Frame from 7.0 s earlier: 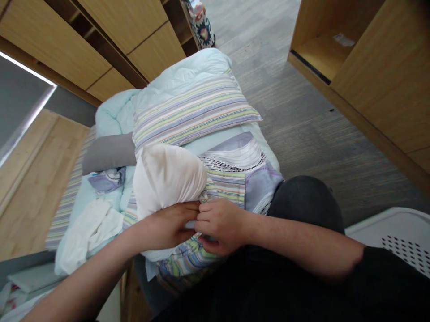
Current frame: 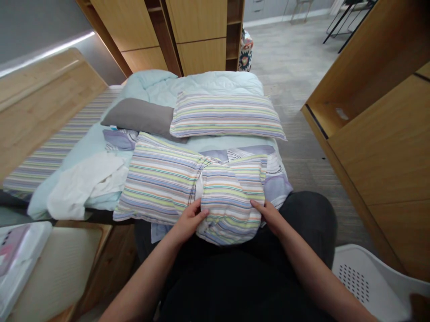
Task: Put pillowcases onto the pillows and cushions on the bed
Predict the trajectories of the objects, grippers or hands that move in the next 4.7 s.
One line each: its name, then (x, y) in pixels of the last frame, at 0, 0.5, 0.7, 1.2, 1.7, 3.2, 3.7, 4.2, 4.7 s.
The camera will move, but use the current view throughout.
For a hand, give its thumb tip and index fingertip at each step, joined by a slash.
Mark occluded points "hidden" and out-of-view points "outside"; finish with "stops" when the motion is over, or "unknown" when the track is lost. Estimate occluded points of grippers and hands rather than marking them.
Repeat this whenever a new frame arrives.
left hand: (211, 210)/(215, 201) (201, 207)/(200, 207) (209, 208)/(213, 207) (198, 202)/(199, 205) (209, 198)/(206, 198) (210, 198)/(211, 198) (221, 242)/(225, 244) (192, 216)/(191, 229) (187, 226)/(190, 224)
right hand: (249, 201)/(244, 197) (249, 208)/(246, 205) (248, 213)/(244, 203) (261, 208)/(258, 204) (248, 197)/(249, 193) (198, 192)/(194, 182) (211, 169)/(205, 160) (211, 169)/(206, 173) (233, 158)/(228, 157)

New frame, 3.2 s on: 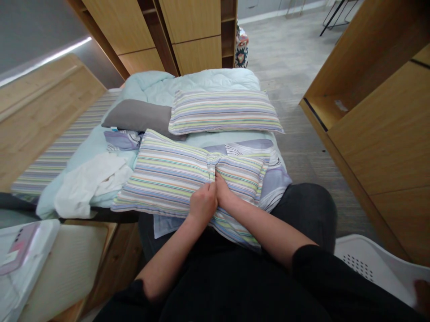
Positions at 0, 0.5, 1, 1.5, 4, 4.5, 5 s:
striped pillowcase: (195, 181) (198, 181) (199, 189) (198, 188) hidden hidden (221, 170)
left hand: (209, 191)/(211, 191) (222, 233)/(226, 234) (193, 210)/(192, 222) (188, 217)/(191, 216) unknown
right hand: (198, 185)/(193, 177) (209, 163)/(204, 155) (209, 163)/(205, 167) (230, 150)/(226, 150) unknown

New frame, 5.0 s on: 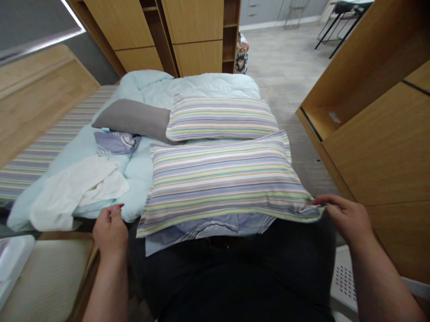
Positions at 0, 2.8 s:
striped pillowcase: (222, 183) (124, 119)
right hand: (325, 210)/(314, 205) (214, 163)/(216, 152)

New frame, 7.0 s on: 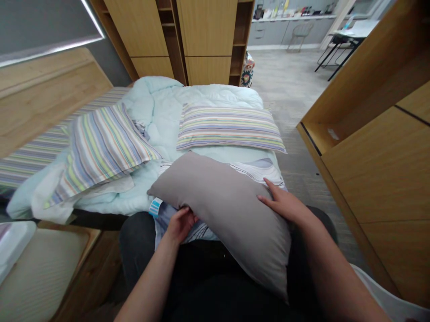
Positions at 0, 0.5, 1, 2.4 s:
gray pillow: (228, 210) (269, 202) (320, 246) (292, 224)
left hand: (190, 207)/(193, 205) (205, 207)/(202, 198) (262, 233)/(257, 219) (240, 217)/(253, 214)

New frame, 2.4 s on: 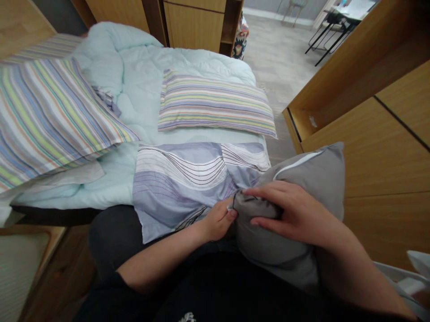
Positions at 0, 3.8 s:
gray pillow: (296, 219) (283, 231)
purple patterned pillowcase: (191, 182) (177, 187)
left hand: (237, 211)/(248, 205) (204, 176)/(212, 171)
right hand: (251, 215)/(243, 188) (212, 212)/(208, 204)

